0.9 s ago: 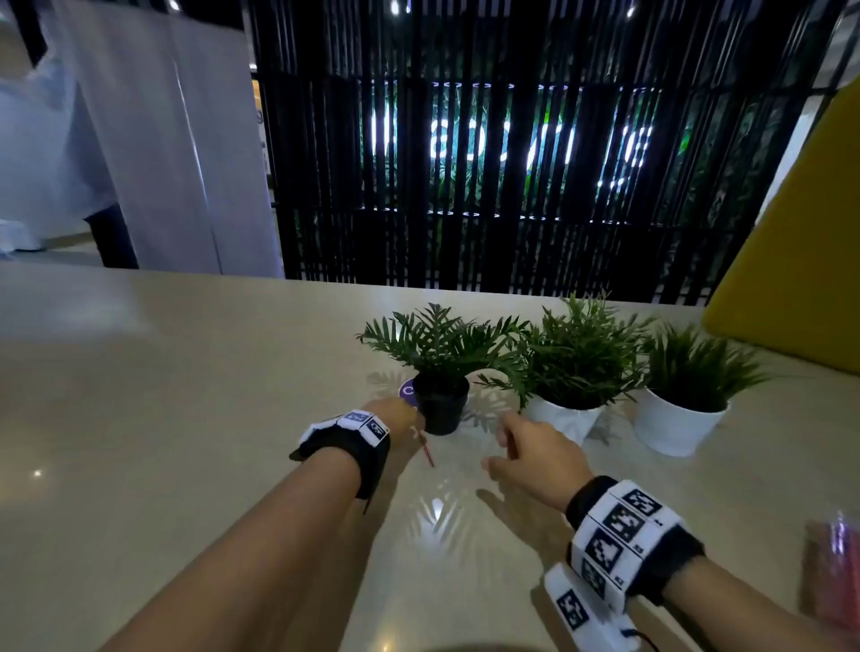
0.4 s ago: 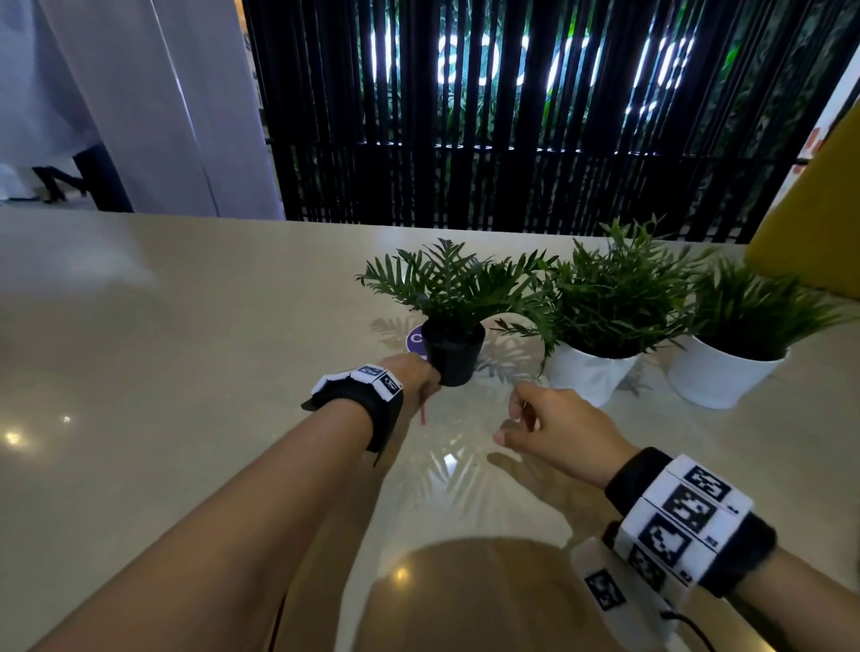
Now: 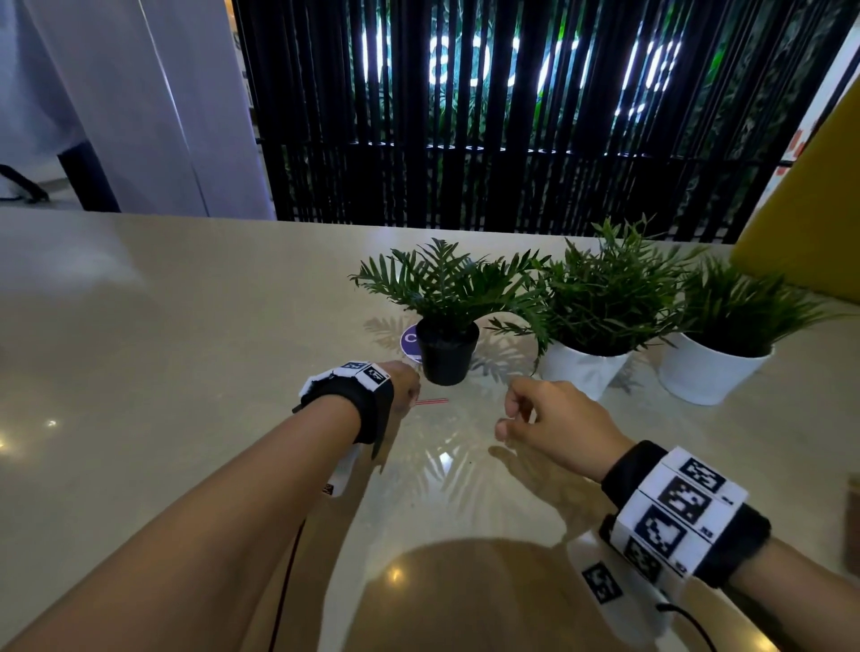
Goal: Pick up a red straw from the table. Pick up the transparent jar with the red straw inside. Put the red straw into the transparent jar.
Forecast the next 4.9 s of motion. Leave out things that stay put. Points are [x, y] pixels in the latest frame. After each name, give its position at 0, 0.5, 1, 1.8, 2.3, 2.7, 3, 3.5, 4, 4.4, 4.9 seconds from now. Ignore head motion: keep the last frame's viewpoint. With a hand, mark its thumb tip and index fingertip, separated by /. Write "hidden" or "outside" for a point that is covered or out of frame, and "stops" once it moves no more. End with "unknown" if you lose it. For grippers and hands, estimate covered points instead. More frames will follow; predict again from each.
red straw: [425, 402] [481, 394] [560, 379] outside outside outside outside outside outside [735, 175] hidden
transparent jar of red straws: outside outside outside outside outside [810, 549] [752, 458] [662, 448] [602, 407] [573, 397] [574, 383]
left hand: [404, 401]/[405, 406] [485, 389]/[482, 398] [553, 392]/[550, 388] [840, 502]/[836, 469] outside [831, 583]/outside outside/[839, 443] [806, 492]/[733, 416] [710, 439]/[641, 348] [672, 426]/[602, 343] [704, 415]/[599, 322]
right hand: [494, 420]/[511, 416] [482, 389]/[508, 429] [561, 357]/[567, 387] outside outside outside outside outside outside [718, 172]/[719, 174] [802, 62]/[740, 136]

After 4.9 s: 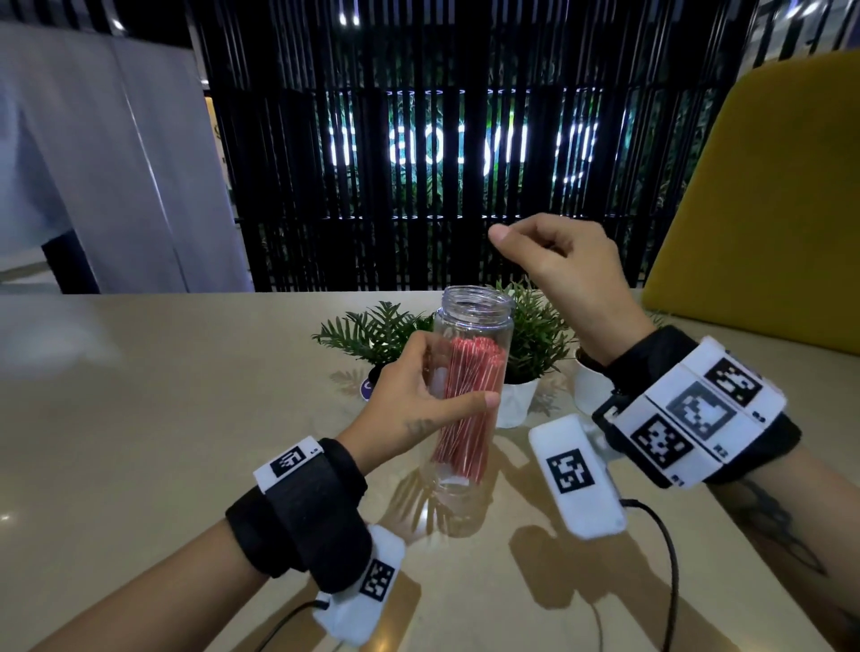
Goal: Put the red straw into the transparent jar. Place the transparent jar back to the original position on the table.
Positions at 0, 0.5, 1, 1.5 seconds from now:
transparent jar of red straws: [468, 399] [461, 393] [479, 416] [454, 421]
left hand: [498, 397]/[460, 351] [492, 380]/[461, 340] [471, 403]/[457, 341] [447, 409]/[435, 363]
right hand: [493, 220]/[490, 247] [499, 387]/[488, 350] [456, 442]/[488, 375] [455, 431]/[469, 389]

